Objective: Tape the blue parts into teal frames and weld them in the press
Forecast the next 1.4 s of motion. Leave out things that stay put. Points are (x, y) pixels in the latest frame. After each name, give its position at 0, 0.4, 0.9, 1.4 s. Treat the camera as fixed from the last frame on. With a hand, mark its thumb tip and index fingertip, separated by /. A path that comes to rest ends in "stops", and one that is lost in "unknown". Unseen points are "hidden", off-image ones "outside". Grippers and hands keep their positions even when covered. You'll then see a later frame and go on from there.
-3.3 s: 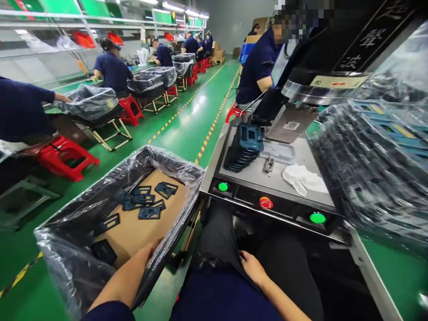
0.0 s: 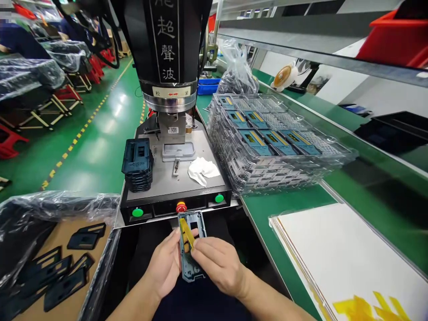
teal plastic frame: (193, 245) (191, 242) (189, 236) (187, 234)
left hand: (182, 229)/(190, 224) (182, 228)/(189, 223) (180, 226)/(185, 219) (177, 225)/(181, 216)
right hand: (204, 266)/(189, 254) (192, 265)/(185, 262) (188, 252)/(181, 247) (183, 255)/(181, 230)

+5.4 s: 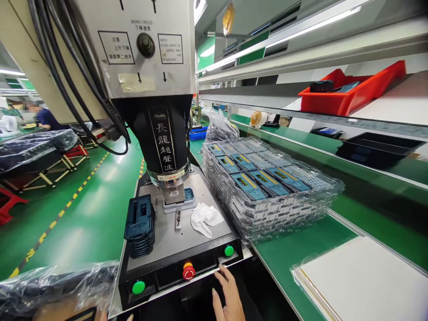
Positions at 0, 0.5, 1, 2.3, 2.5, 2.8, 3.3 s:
teal plastic frame: (181, 197) (181, 197) (181, 197) (176, 229) (175, 293) outside outside
yellow translucent strip: hidden hidden hidden (182, 220) (184, 283) (183, 312) (184, 312)
right hand: (216, 290)/(215, 273) (208, 243)/(204, 235) (185, 207)/(185, 205) (192, 237)/(188, 233) (194, 279)/(198, 289) (190, 295)/(190, 301) (192, 307)/(192, 297)

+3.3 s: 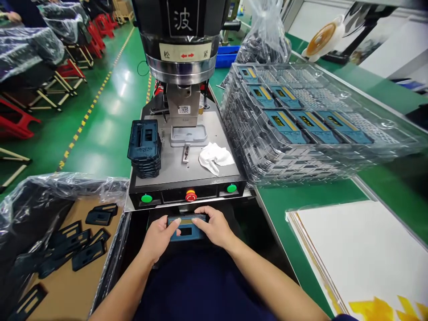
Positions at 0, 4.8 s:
teal plastic frame: (187, 227) (380, 125)
yellow translucent strip: (187, 220) (381, 121)
left hand: (180, 217)/(178, 226) (107, 187)/(98, 183)
right hand: (194, 219)/(194, 213) (269, 211)/(260, 209)

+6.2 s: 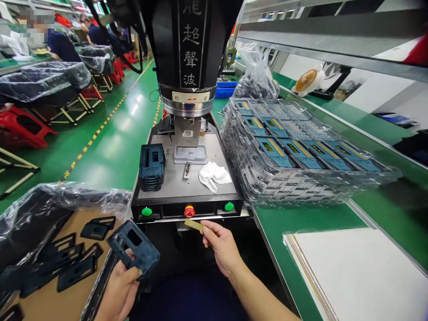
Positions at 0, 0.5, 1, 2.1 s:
teal plastic frame: (134, 249) (174, 242) (182, 237) (181, 240)
yellow translucent strip: (195, 226) (182, 234) (173, 234) (176, 240)
left hand: (145, 265)/(142, 248) (176, 257)/(176, 233) (186, 258)/(183, 228) (185, 270)/(185, 230)
right hand: (202, 227)/(200, 223) (196, 243)/(189, 239) (182, 249)/(172, 246) (181, 261)/(176, 240)

